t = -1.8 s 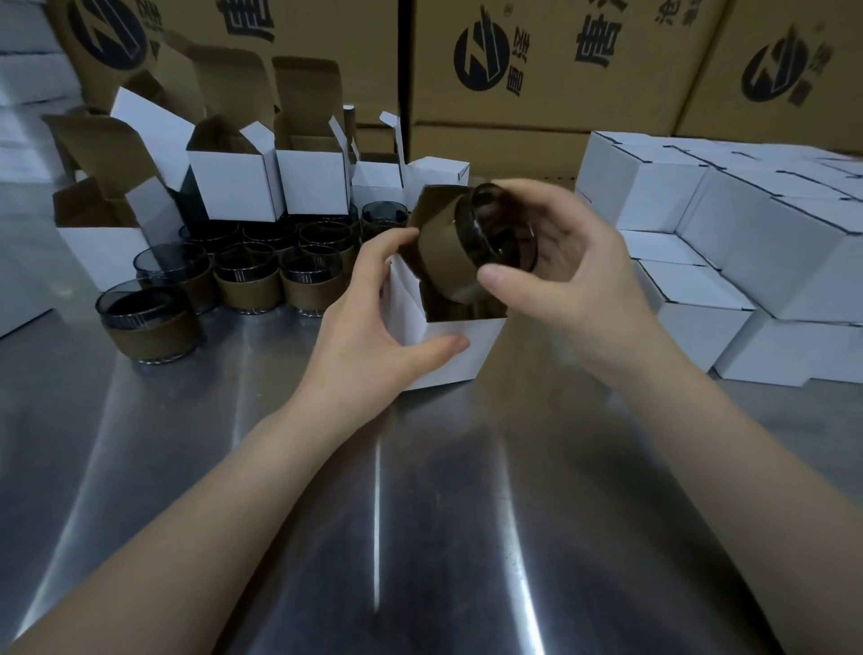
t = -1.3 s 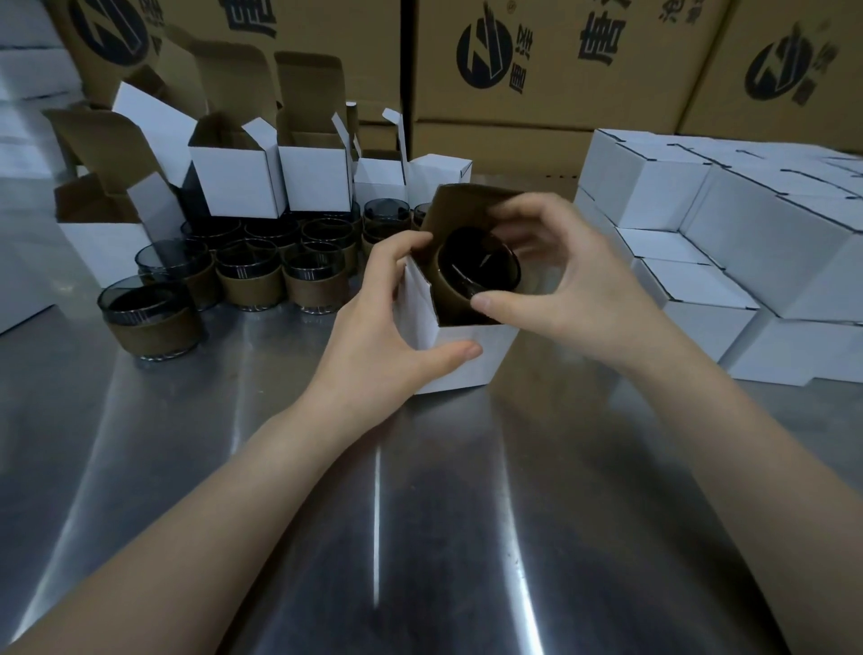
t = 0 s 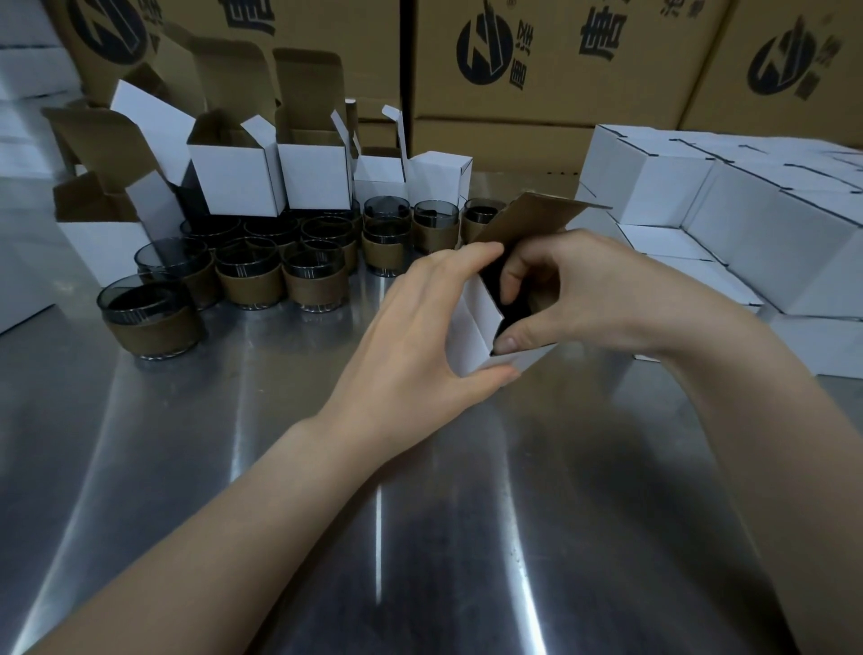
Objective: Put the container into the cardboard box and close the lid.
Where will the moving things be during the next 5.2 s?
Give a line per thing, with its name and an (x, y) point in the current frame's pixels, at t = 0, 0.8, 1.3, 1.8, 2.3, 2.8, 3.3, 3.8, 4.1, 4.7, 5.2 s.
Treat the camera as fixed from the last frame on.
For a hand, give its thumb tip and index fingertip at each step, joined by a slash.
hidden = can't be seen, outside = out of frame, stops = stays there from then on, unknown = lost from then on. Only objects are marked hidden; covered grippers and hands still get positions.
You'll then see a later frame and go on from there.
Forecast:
glass cup with brown sleeve: (510, 300) (475, 314) hidden hidden hidden hidden hidden hidden hidden hidden hidden
small white cardboard box: (496, 328) (472, 341) (469, 342) (467, 340) (462, 339) stops
left hand: (512, 371)/(502, 246) (484, 348)/(459, 234) (452, 296)/(480, 269) (445, 304)/(432, 229) (425, 304)/(457, 282) (480, 355)/(462, 295) (460, 314)/(460, 286) (461, 320)/(459, 290) (464, 322)/(460, 294) (447, 316)/(461, 297) (451, 322)/(468, 286)
right hand: (487, 349)/(502, 301) (541, 264)/(532, 220) (483, 291)/(490, 228) (483, 298)/(477, 268) (525, 293)/(475, 277) (487, 353)/(468, 282) (496, 317)/(473, 280) (494, 327)/(475, 286) (487, 303)/(473, 288) (486, 319)/(478, 294) (480, 318)/(463, 288)

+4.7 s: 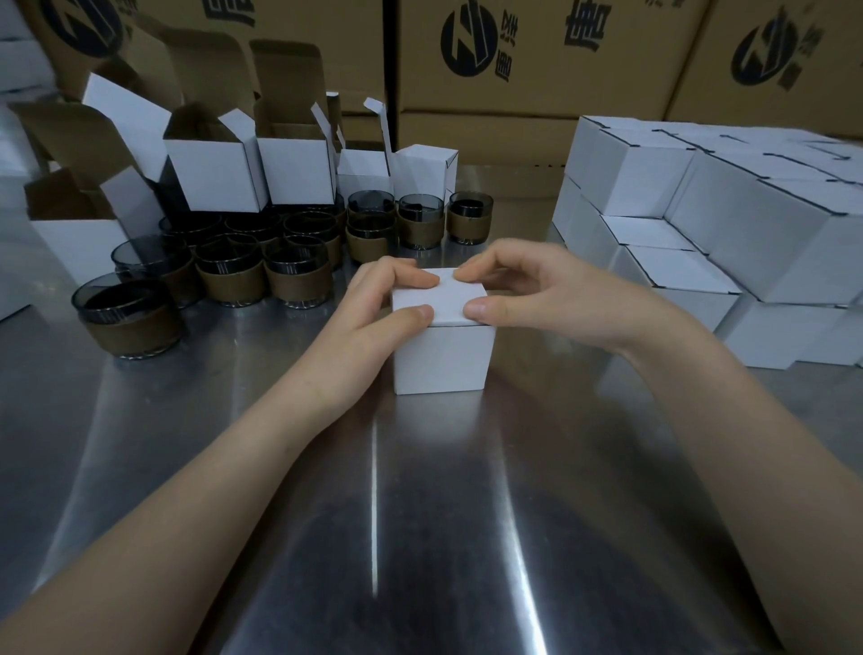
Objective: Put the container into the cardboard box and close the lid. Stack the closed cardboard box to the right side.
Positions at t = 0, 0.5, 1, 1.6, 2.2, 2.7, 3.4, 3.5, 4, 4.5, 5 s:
small white cardboard box: (441, 334) (441, 335) (444, 324) (412, 296) (538, 191) (653, 186) (653, 192) (653, 191) (654, 191) (666, 190) (666, 190)
left hand: (428, 310)/(442, 290) (431, 315)/(449, 280) (455, 354)/(439, 270) (434, 324)/(379, 229) (455, 331)/(443, 255) (479, 363)/(481, 301) (476, 368)/(481, 315) (476, 369)/(481, 316) (474, 367)/(478, 320) (466, 357)/(475, 336) (305, 232)/(317, 213)
right hand: (468, 312)/(460, 287) (462, 311)/(444, 282) (468, 300)/(470, 287) (398, 317)/(430, 254) (546, 183)/(589, 150) (635, 172)/(697, 147) (653, 181)/(694, 166) (655, 180)/(695, 168) (656, 181)/(695, 170) (518, 247)/(516, 231) (487, 308)/(478, 309)

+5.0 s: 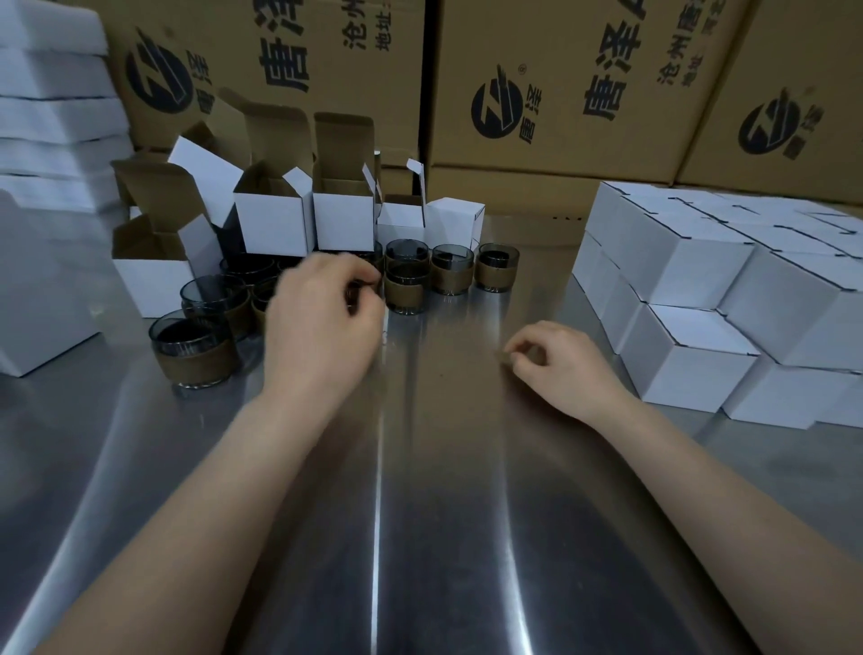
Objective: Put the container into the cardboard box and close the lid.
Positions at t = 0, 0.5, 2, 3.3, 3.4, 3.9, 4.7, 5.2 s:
small white cardboard box: (164, 266) (167, 259) (369, 248) (476, 342) (477, 341) (483, 342) (486, 353) (522, 361)
glass cup with brown sleeve: (194, 348) (194, 348) (194, 348) (194, 348) (194, 348) (195, 353) (356, 275) (478, 335)
left hand: (362, 283)/(372, 266) (251, 252)/(223, 242) (423, 296)/(411, 228) (375, 296)/(385, 264) (298, 283)/(299, 251) (243, 337)/(189, 303) (389, 295)/(337, 199) (492, 368)/(490, 257)
right hand: (515, 355)/(506, 355) (514, 356)/(506, 358) (507, 349)/(503, 311) (485, 362)/(516, 271) (491, 359)/(522, 269) (504, 356)/(530, 274) (515, 356)/(496, 295) (492, 334)/(499, 275)

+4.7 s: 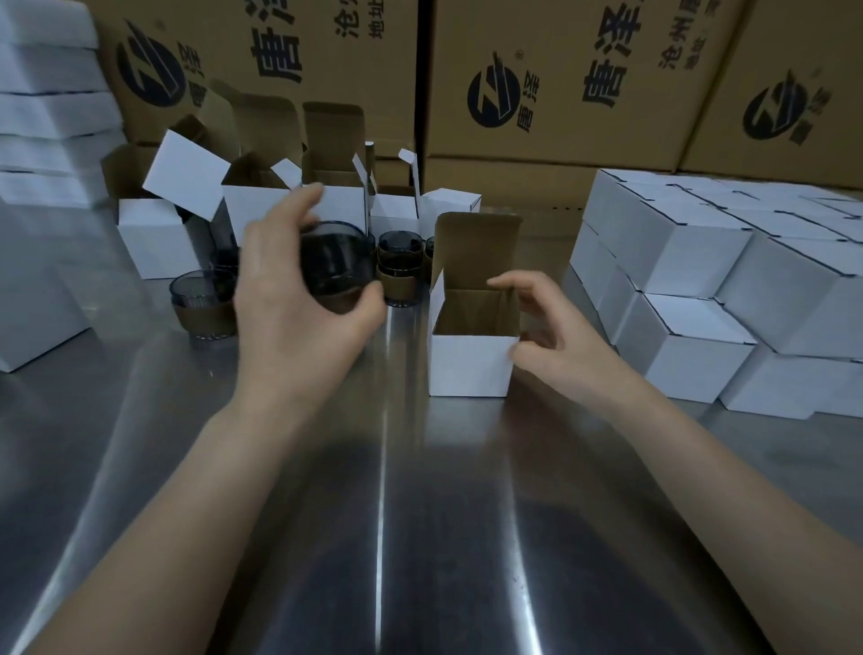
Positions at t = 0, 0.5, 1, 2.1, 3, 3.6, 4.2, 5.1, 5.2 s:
small white cardboard box: (472, 343) (498, 349) (498, 349) (498, 349) (488, 355) (497, 378) (503, 377) (521, 379) (522, 379)
glass cup with brown sleeve: (333, 263) (457, 324) (478, 324) (464, 304) (525, 278) (513, 288) (519, 317) (528, 355) (528, 357)
left hand: (373, 286)/(316, 187) (478, 359)/(472, 244) (494, 362)/(461, 233) (490, 344)/(443, 249) (486, 377)/(462, 292) (505, 390)/(459, 291) (514, 389)/(466, 292) (534, 407)/(500, 291) (536, 409)/(500, 294)
right hand: (505, 346)/(485, 285) (474, 323)/(483, 263) (457, 340)/(489, 245) (487, 300)/(479, 257) (550, 264)/(541, 225) (515, 301)/(522, 229) (508, 343)/(497, 265) (521, 382)/(514, 316) (518, 383)/(511, 321)

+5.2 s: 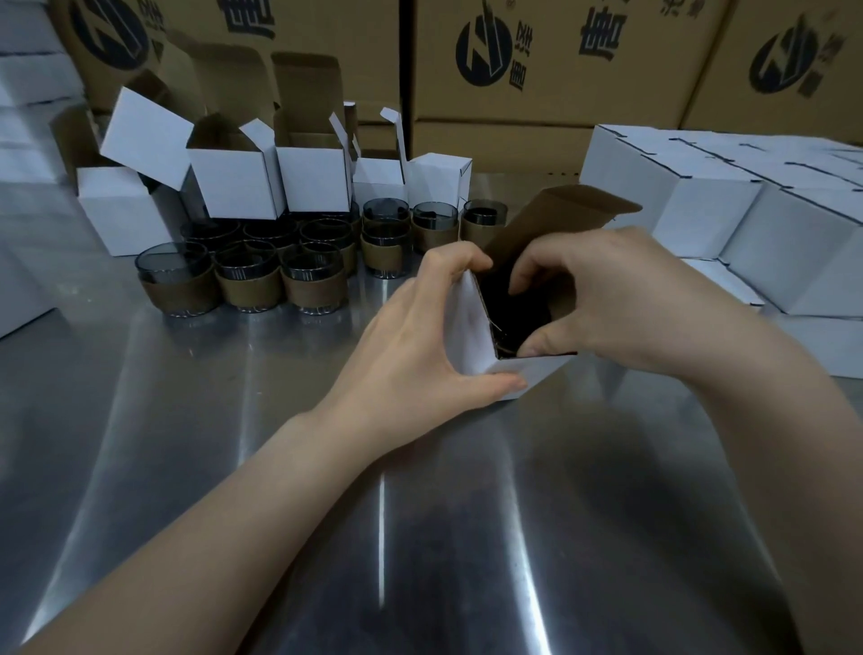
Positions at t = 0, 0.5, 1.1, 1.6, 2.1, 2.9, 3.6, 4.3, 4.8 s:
small white cardboard box: (510, 343) (506, 341) (501, 352) (494, 351) (483, 344) (475, 346) stops
glass cup with brown sleeve: (519, 321) (521, 321) (507, 319) (494, 320) (494, 320) hidden hidden hidden hidden
left hand: (529, 379)/(488, 255) (525, 377)/(492, 250) (522, 370)/(479, 243) (513, 367)/(472, 244) (486, 354)/(478, 255) (451, 315)/(424, 245) (455, 312)/(460, 286) (487, 363)/(462, 303) (466, 311)/(465, 284)
right hand: (510, 352)/(502, 286) (510, 346)/(502, 293) (508, 337)/(484, 285) (499, 303)/(489, 271) (563, 258)/(536, 216) (478, 289)/(474, 243) (493, 291)/(470, 277) (492, 351)/(466, 290) (492, 313)/(465, 285)

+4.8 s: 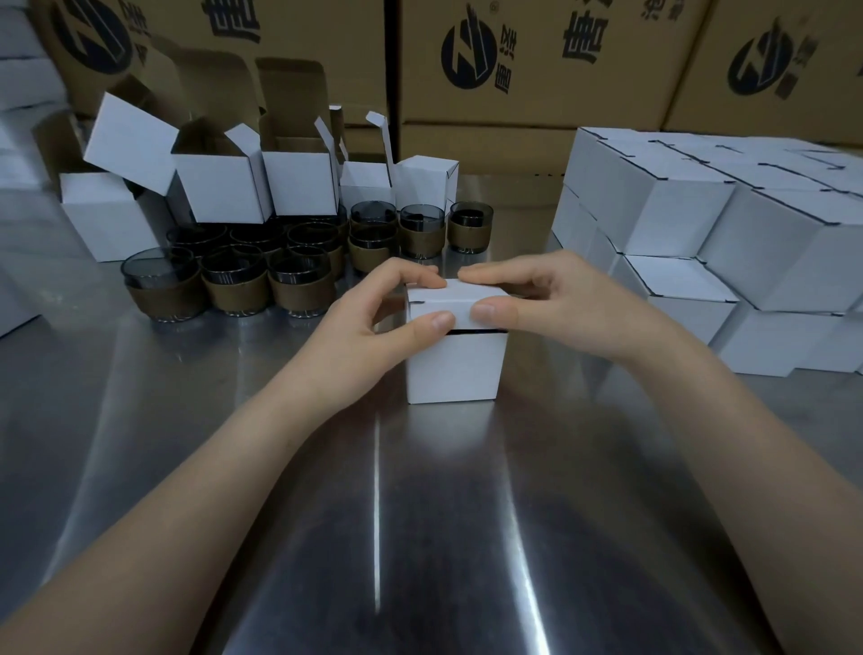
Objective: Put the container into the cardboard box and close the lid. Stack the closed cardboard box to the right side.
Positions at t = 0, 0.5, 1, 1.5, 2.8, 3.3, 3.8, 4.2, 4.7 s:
small white cardboard box: (454, 343) (454, 344) (454, 344) (454, 343) (448, 334) (468, 279) (692, 208) (699, 234) (699, 237)
left hand: (449, 312)/(448, 286) (447, 318)/(445, 290) (432, 297)/(442, 304) (435, 315)/(444, 308) (458, 370)/(429, 268) (477, 331)/(408, 209) (506, 389)/(509, 383) (512, 406)/(516, 401) (510, 405)/(514, 402)
right hand: (474, 314)/(448, 286) (472, 333)/(451, 288) (473, 297)/(454, 287) (470, 318)/(457, 291) (453, 302)/(456, 290) (460, 261)/(480, 223) (696, 153)/(724, 144) (681, 196)/(727, 173) (695, 207)/(728, 184)

